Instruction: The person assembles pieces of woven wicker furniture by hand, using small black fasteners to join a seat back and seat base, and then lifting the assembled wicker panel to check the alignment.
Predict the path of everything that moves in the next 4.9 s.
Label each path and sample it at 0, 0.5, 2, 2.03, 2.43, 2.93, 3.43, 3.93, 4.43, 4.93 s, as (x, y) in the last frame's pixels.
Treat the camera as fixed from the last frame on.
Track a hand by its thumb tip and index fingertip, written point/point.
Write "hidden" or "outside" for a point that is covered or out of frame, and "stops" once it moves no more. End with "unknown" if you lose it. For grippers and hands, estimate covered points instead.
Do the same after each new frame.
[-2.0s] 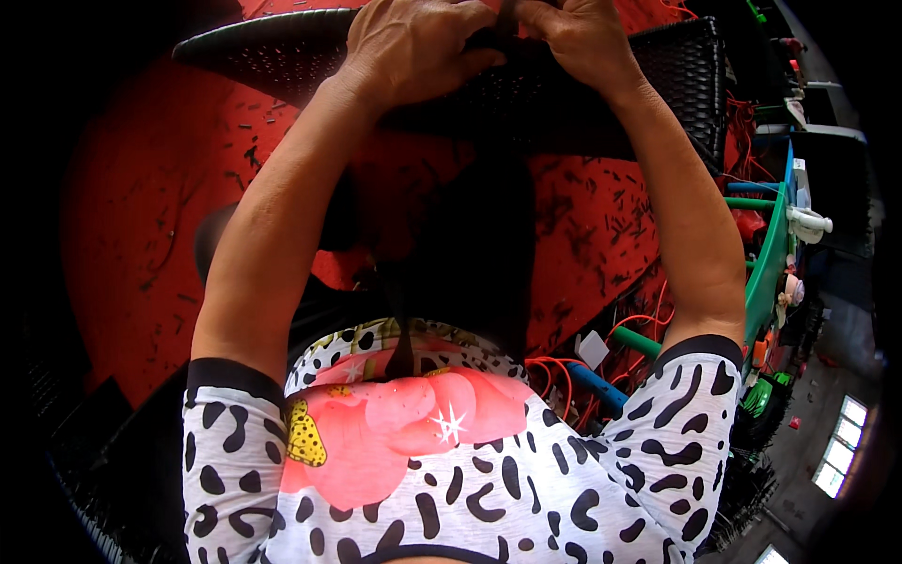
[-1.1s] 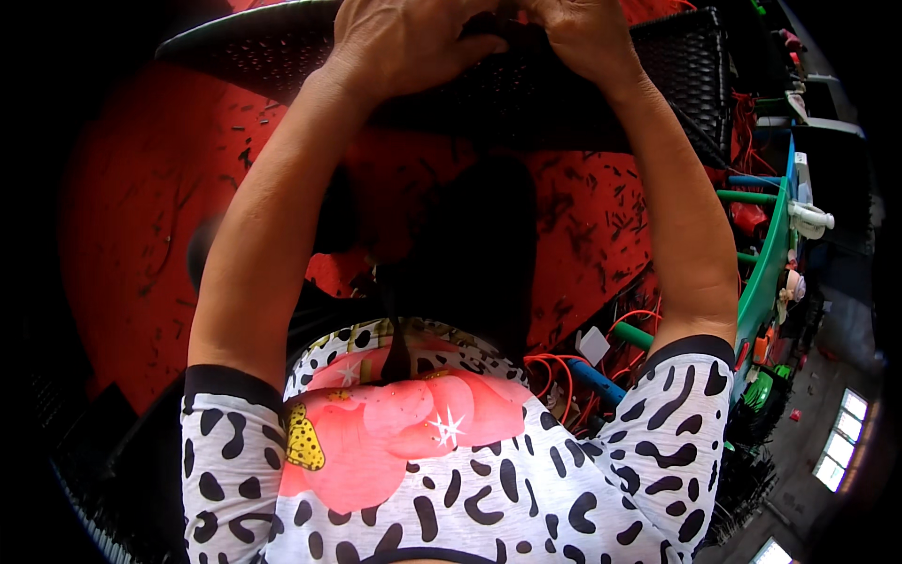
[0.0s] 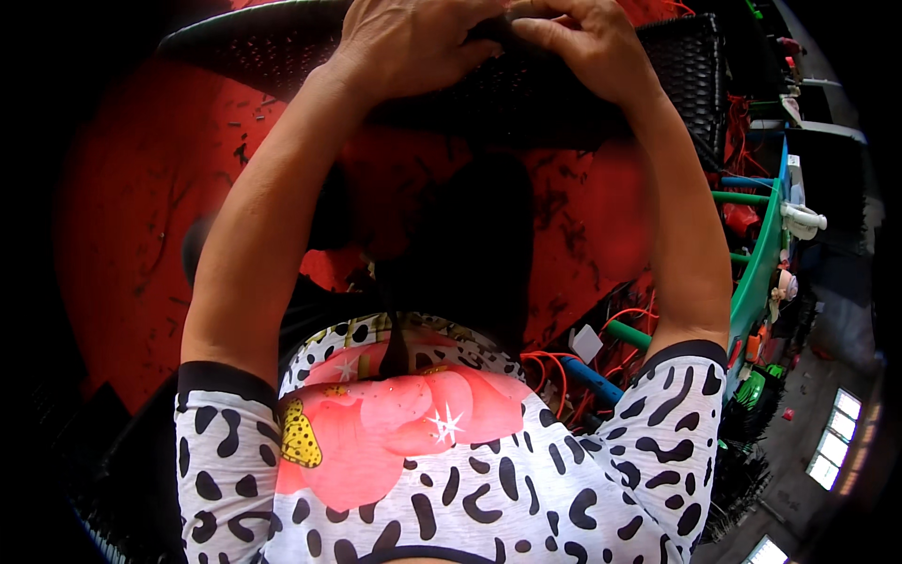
black woven wicker seat panel: (507, 90) (503, 94) (500, 104) (500, 104) (498, 107) (495, 107) (496, 109) (495, 112) (498, 111) (509, 110)
left hand: (487, 48)/(489, 14) (503, 47)/(513, 11) (503, 49)/(523, 24) (502, 49)/(522, 24) (507, 45)/(531, 24) (507, 42)/(523, 26) (509, 42)/(525, 29) (508, 47)/(527, 36) (498, 44)/(504, 31) (512, 49)/(530, 21)
right hand: (524, 37)/(521, 21) (530, 43)/(533, 47) (543, 58)/(538, 28) (542, 58)/(538, 28) (542, 50)/(548, 14) (546, 24)/(547, 3) (548, 38)/(558, 34) (548, 58)/(554, 40) (535, 46)/(529, 8) (545, 52)/(532, 3)

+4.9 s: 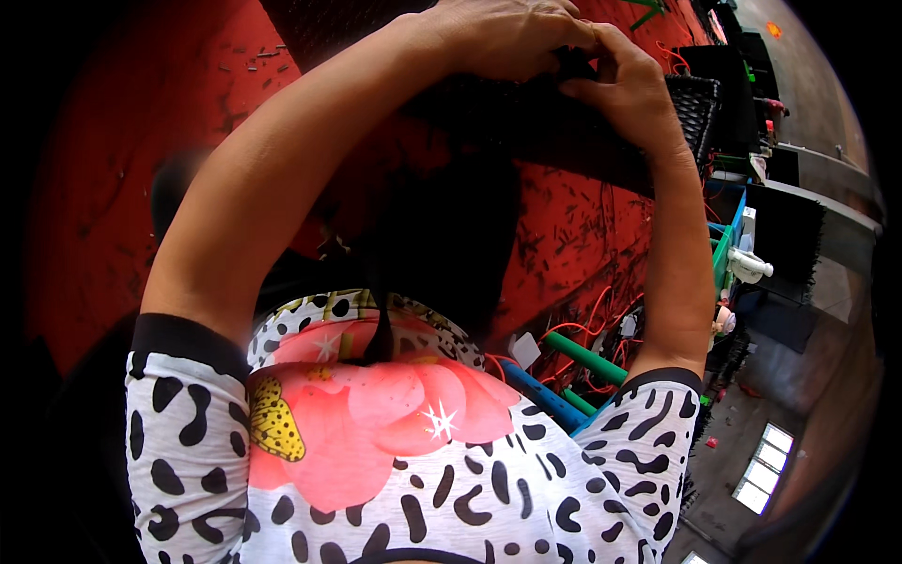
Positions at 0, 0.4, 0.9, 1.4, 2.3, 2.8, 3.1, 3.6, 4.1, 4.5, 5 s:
black woven wicker seat panel: (524, 113) (529, 115) (539, 116) (536, 118) (532, 138) (532, 148) (449, 151) (430, 155) (424, 159) (423, 160) (418, 155)
left hand: (550, 60)/(572, 41) (544, 73)/(568, 55) (541, 63)/(556, 30) (532, 83)/(548, 45) (522, 119)/(522, 74) (490, 148)/(493, 110) (435, 217)/(434, 183) (426, 241)/(436, 197) (420, 245)/(445, 209) (422, 245)/(454, 200) (433, 236)/(424, 202)
right hand: (570, 71)/(574, 25) (574, 67)/(569, 38) (570, 58)/(568, 45) (560, 66)/(554, 60) (547, 89)/(549, 84) (519, 117)/(491, 114) (455, 195)/(446, 199) (437, 200)/(433, 198) (437, 216)/(418, 199) (442, 194)/(430, 171) (436, 191)/(424, 167)

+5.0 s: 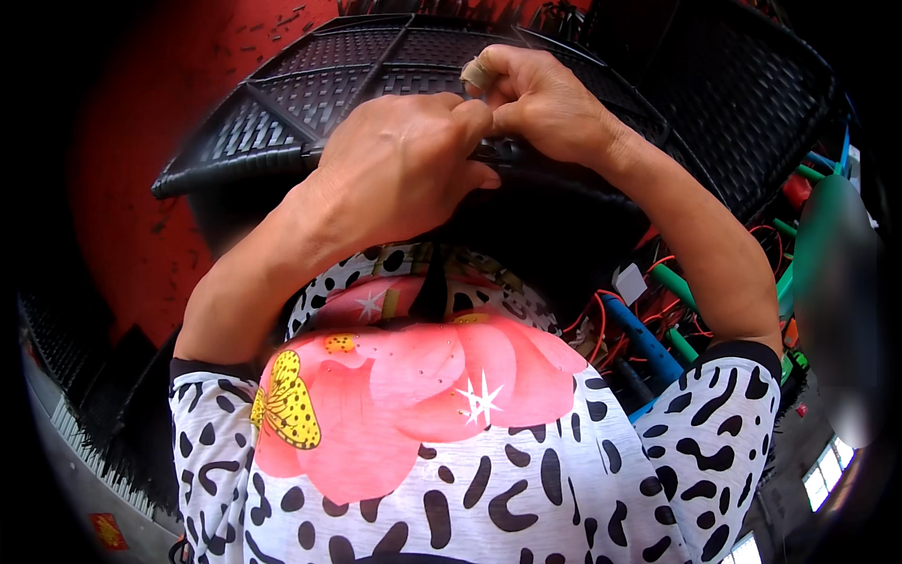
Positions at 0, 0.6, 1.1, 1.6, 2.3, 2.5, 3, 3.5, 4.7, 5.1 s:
black woven wicker seat panel: (448, 79) (428, 79) (430, 79) (413, 73) (446, 70) (474, 72) (534, 90) (516, 92) (205, 39) (202, 56)
left hand: (483, 173)/(462, 134) (498, 170)/(456, 141) (511, 176)/(470, 147) (513, 184)/(488, 155) (503, 178)/(461, 144) (506, 180)/(460, 143) (473, 174)/(433, 138) (397, 184)/(354, 155) (203, 195)/(195, 193) (183, 217)/(165, 208)
right hand: (486, 116)/(466, 90) (477, 108)/(462, 81) (492, 115)/(474, 99) (514, 110)/(485, 81) (608, 83)/(601, 50) (778, 151)/(792, 152) (750, 148)/(745, 126) (743, 156)/(746, 133) (184, 299)/(133, 231) (170, 311)/(134, 291)

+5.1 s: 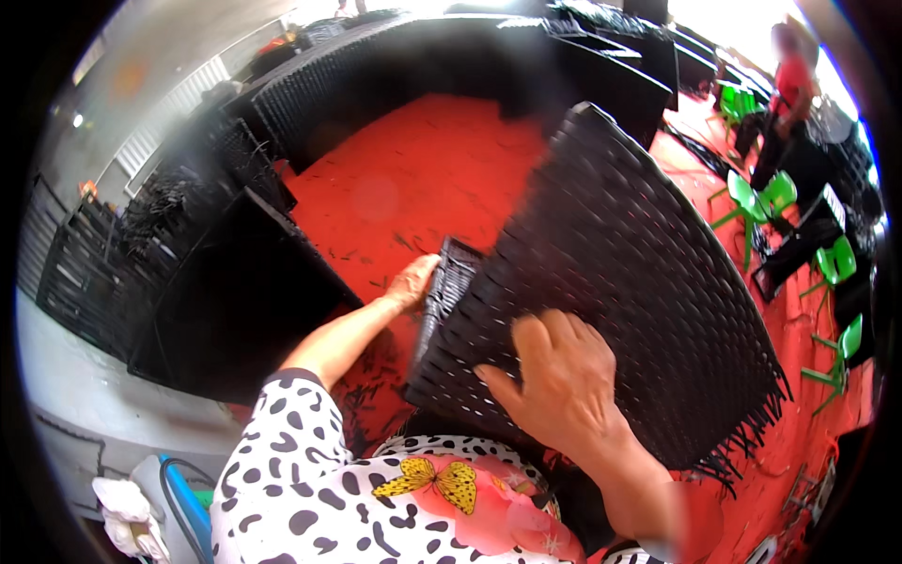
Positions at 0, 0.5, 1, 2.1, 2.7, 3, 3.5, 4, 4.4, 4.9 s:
black woven wicker seat panel: (606, 289) (606, 317) (596, 304) (580, 275) (598, 237) (594, 234) (615, 240) (587, 235) (598, 248) (593, 230)
left hand: (434, 275)/(439, 253) (440, 245)/(459, 243) (458, 260)/(473, 262) (443, 270)/(460, 274) (494, 244)/(512, 252) (493, 241)/(508, 245) (513, 250)/(524, 252) (468, 232)/(477, 233) (450, 230)/(464, 226) (471, 274)/(484, 272)
right hand: (493, 366)/(527, 342) (529, 339)/(544, 318) (713, 438)/(710, 440) (684, 377)/(661, 361) (715, 302)/(711, 298) (710, 304)/(714, 300) (720, 298)/(728, 287) (672, 257)/(681, 246) (667, 260)/(676, 250) (691, 239)/(699, 231)

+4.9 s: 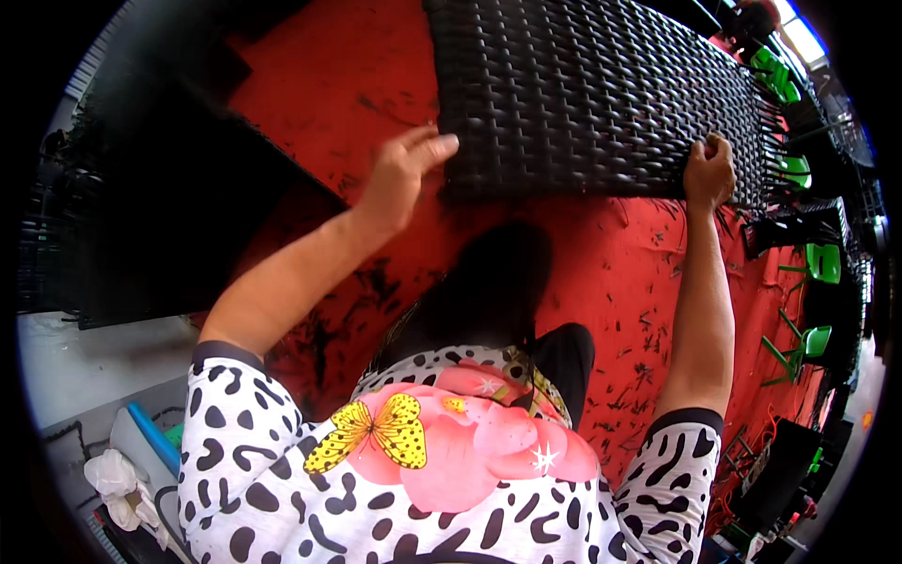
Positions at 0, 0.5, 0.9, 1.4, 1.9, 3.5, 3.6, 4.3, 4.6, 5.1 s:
black woven wicker seat panel: (599, 99) (598, 95) (621, 88) (627, 104) (619, 110) (634, 117) (634, 117) (618, 116) (622, 122) (621, 125)
left hand: (446, 131)/(462, 130) (463, 163)/(480, 153) (477, 123)/(494, 119) (492, 175)/(505, 164) (424, 2)/(471, 22) (499, 15)/(491, 17) (500, 16)/(492, 16) (495, 16)/(488, 13) (490, 20)/(482, 17) (480, 18)/(473, 18)
right hand: (699, 139)/(708, 134) (693, 139)/(702, 134) (646, 146)/(665, 132) (615, 158)/(650, 127) (620, 189)/(644, 159) unknown

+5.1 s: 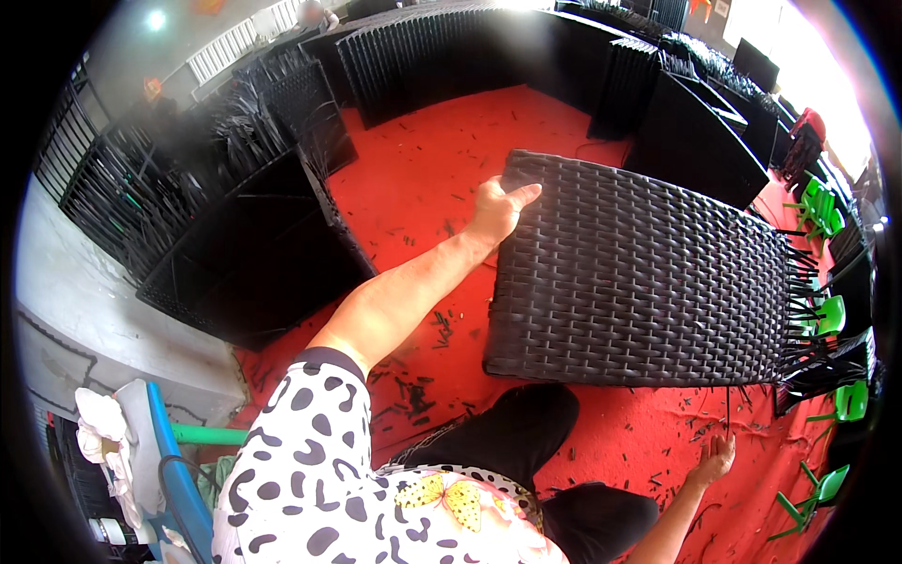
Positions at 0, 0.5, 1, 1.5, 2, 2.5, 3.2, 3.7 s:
black woven wicker seat panel: (637, 279) (627, 283) (662, 329) (657, 348) (644, 347) (704, 353) (719, 539) outside
left hand: (537, 182)/(534, 179) (453, 187)/(454, 185) (382, 183)/(391, 181) (382, 195)/(393, 195) (399, 191)/(403, 204) (473, 163)/(474, 179) (644, 398)/(647, 377) (634, 450)/(651, 445)
right hand: (732, 437)/(732, 430) (760, 430)/(761, 415) (781, 411)/(786, 394) (759, 440)/(762, 424) (744, 464)/(747, 448) (794, 496)/(802, 481) (782, 438)/(795, 443) (738, 504)/(754, 510)

